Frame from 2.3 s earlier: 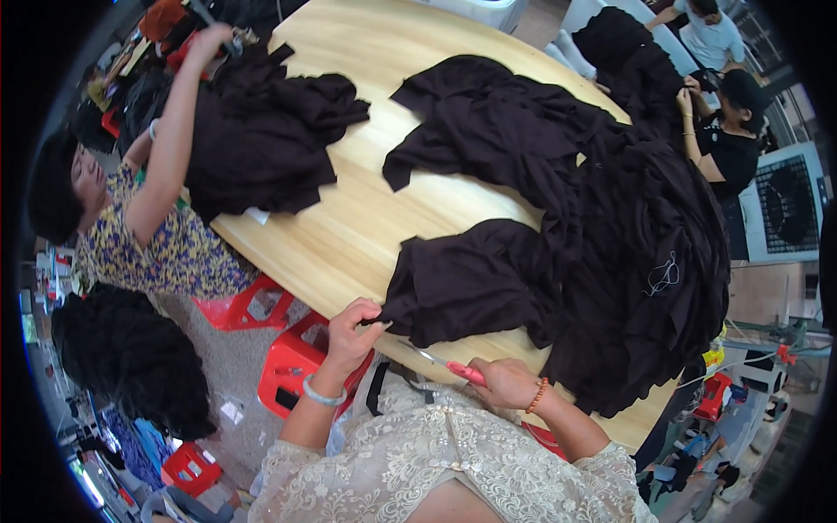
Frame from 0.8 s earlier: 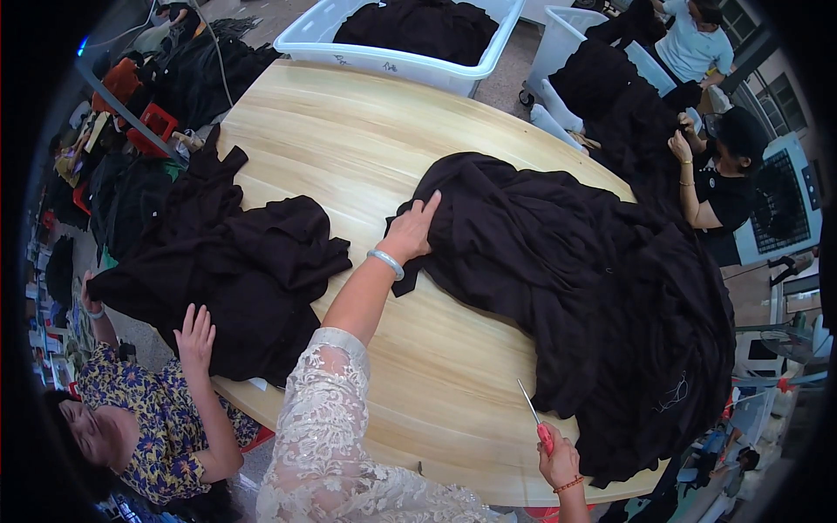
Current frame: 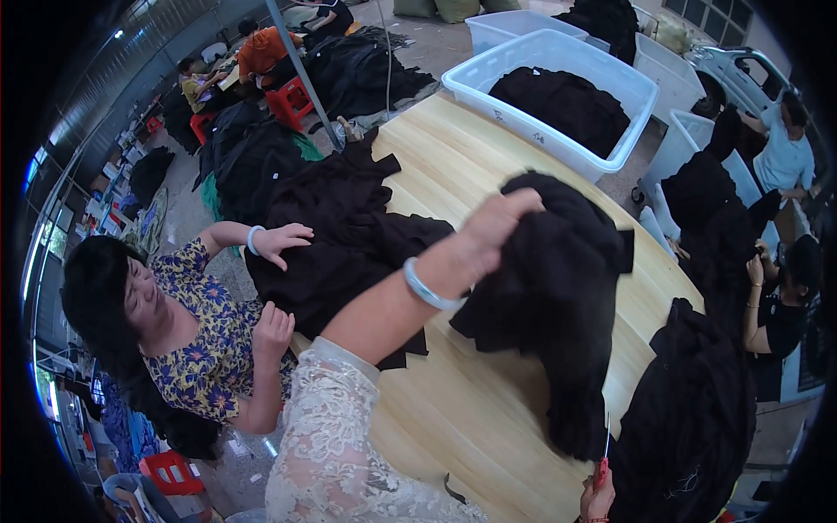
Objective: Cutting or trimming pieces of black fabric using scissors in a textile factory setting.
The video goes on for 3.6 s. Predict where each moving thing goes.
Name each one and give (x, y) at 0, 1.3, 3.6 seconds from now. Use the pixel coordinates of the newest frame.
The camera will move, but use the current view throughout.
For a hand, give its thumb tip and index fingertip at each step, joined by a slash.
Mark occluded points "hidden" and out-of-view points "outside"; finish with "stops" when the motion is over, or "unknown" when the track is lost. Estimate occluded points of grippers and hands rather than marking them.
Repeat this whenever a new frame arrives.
red-handled tool with long metal tip: (603, 468) (591, 476) (553, 470)
black garment bundle: (549, 281) (384, 267) hidden
large stack of black garments: (687, 425) (687, 425) (626, 430)
left hand: (543, 206)/(551, 212) (388, 285)/(357, 275) (660, 486)/(694, 486)
right hand: (589, 476)/(597, 468) (584, 483)/(591, 480) (533, 459)/(536, 457)

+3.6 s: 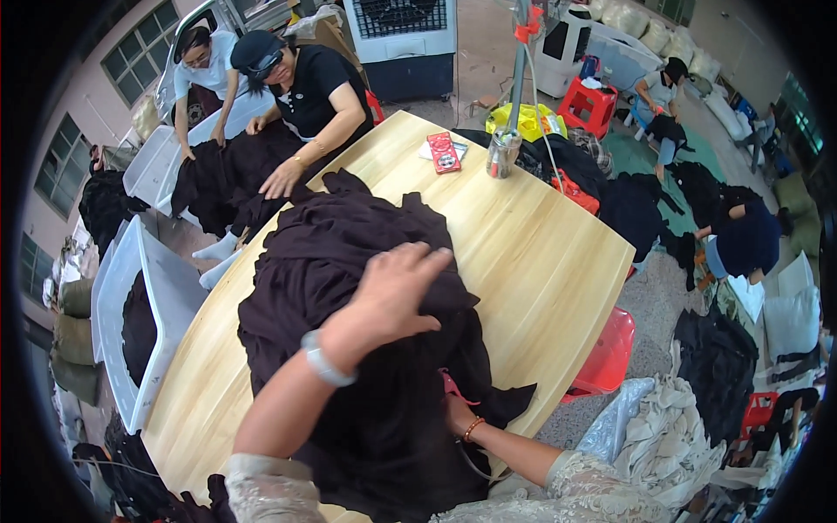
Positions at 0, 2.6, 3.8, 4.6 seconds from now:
red-handled tool with long metal tip: (450, 386) (470, 460) (481, 379) (470, 371)
large stack of black garments: (373, 340) (424, 375) (453, 349) (447, 333)
left hand: (414, 319)/(426, 256) (291, 448)/(302, 427) (375, 317)/(368, 316) (393, 307)/(387, 303)
right hand: (428, 414)/(431, 406) (458, 483)/(457, 460) (467, 395)/(473, 397) (460, 388)/(460, 374)

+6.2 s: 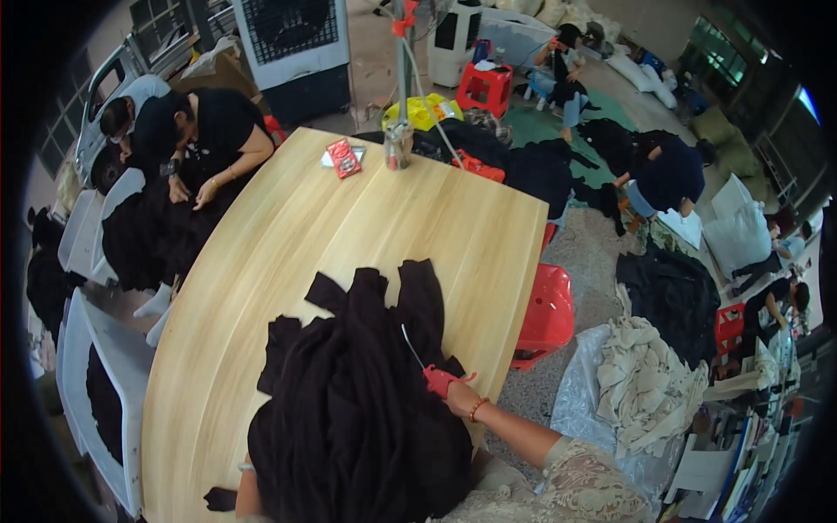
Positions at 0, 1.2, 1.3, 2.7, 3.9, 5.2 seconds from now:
red-handled tool with long metal tip: (434, 377) (456, 383) (457, 396) (425, 395) (370, 270) (388, 433)
large stack of black garments: (360, 405) (380, 354) (381, 347) (362, 462) (334, 491) (334, 491)
black buttoned shirt: hidden hidden hidden (447, 493) (376, 477) (348, 497)
left hand: (244, 502)/(241, 503) (335, 483)/(320, 460) (396, 489)/(392, 469) (471, 516)/(468, 515) outside/(305, 521) outside
right hand: (434, 401)/(432, 389) (460, 401)/(472, 398) (465, 410)/(474, 408) (446, 422)/(415, 402) (381, 306)/(381, 296) (415, 442)/(407, 429)

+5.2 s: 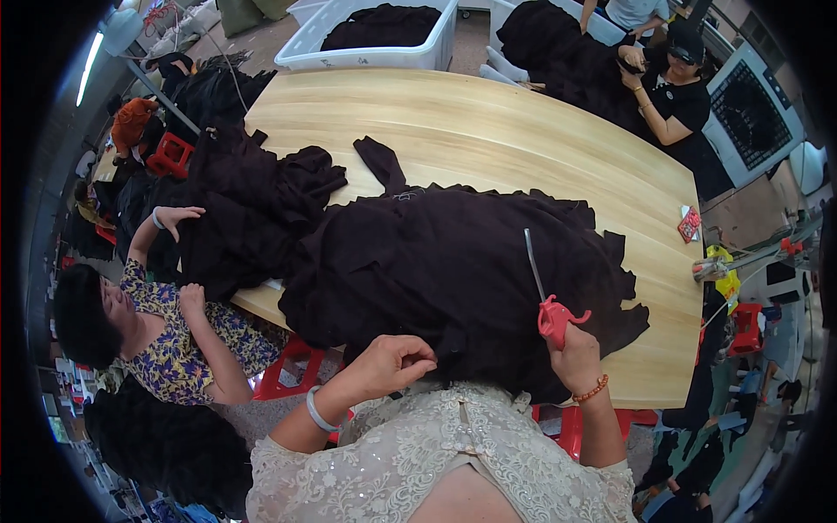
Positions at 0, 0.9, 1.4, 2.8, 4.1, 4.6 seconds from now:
red-handled tool with long metal tip: (551, 314) (540, 360) (534, 354) (545, 383) (464, 311) (543, 385)
black buttoned shirt: (484, 288) (457, 281) (458, 274) (465, 279) (454, 283) (458, 280)
left hand: (428, 361)/(431, 350) (450, 296)/(456, 300) (396, 263)/(413, 271) (440, 344)/(437, 336) (419, 360)/(419, 348) (419, 346)/(417, 338)
right hand: (546, 339)/(558, 329) (549, 381)/(556, 367) (540, 374)/(541, 351) (557, 398)/(554, 378) (465, 333)/(464, 316) (545, 405)/(540, 377)

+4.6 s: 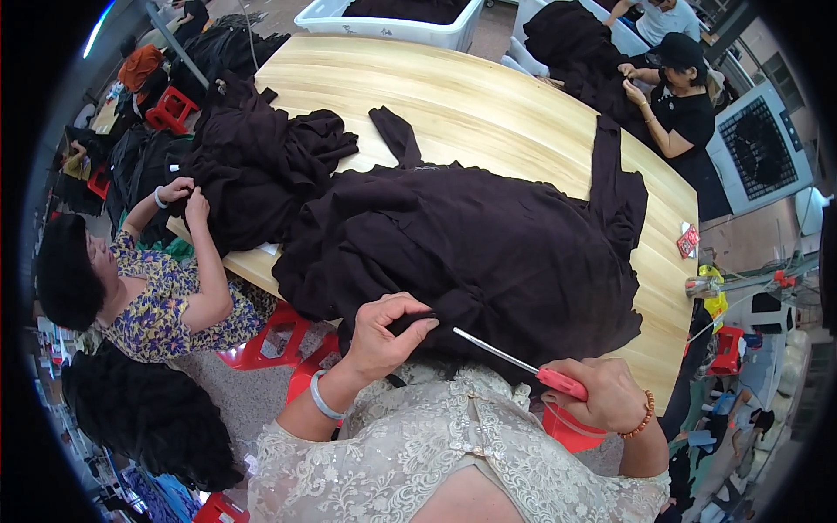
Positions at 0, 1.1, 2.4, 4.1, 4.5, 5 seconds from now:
red-handled tool with long metal tip: (551, 377) (524, 380) (581, 183) (610, 212) (541, 287) (738, 271)
black buttoned shirt: (477, 261) (479, 259) (442, 122) (426, 121) stops
black buttoned shirt: hidden hidden (476, 294) (474, 280) (458, 267) (510, 301)
left hand: (429, 326)/(429, 317) (420, 326)/(425, 319) (337, 110)/(329, 94) (380, 231)/(373, 187) (372, 151)/(371, 157) (338, 243)/(319, 199)
right hand: (551, 397)/(549, 369) (534, 399)/(531, 372) (570, 195)/(583, 197) (586, 266)/(591, 231) (503, 333)/(542, 293) (693, 299)/(698, 280)

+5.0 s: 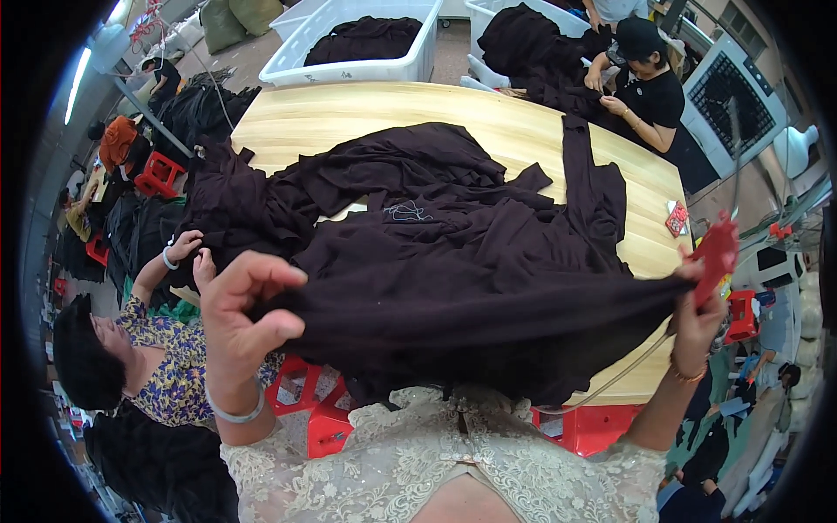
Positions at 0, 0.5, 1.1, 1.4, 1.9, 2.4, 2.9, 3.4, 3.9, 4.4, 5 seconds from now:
red-handled tool with long metal tip: (718, 246) (717, 128) (545, 219) (497, 216) (714, 125) (582, 352) (540, 356) (508, 370) (501, 371) (492, 385) (488, 389)
black buttoned shirt: (484, 327) (490, 223) (471, 313) (467, 314) (518, 268) (503, 314) (489, 314) (490, 305) (488, 308) stops
left hand: (306, 309)/(288, 271) (280, 153)/(283, 133) (387, 369)/(386, 350) (408, 378)/(399, 358) (367, 216)/(365, 196) (373, 372)/(380, 349) (413, 320)/(414, 311) (405, 328)/(403, 325) (404, 344)/(401, 337) (391, 368)/(388, 363) (389, 366)/(389, 361)
right hand: (675, 285)/(676, 265) (689, 173)/(691, 151) (528, 282)/(545, 241) (503, 271)/(509, 249) (688, 171)/(684, 156) (586, 376)/(594, 368) (550, 367)/(547, 347) (525, 386)/(526, 368) (515, 391)/(513, 369) (516, 397)/(502, 377) (515, 400)/(500, 382)

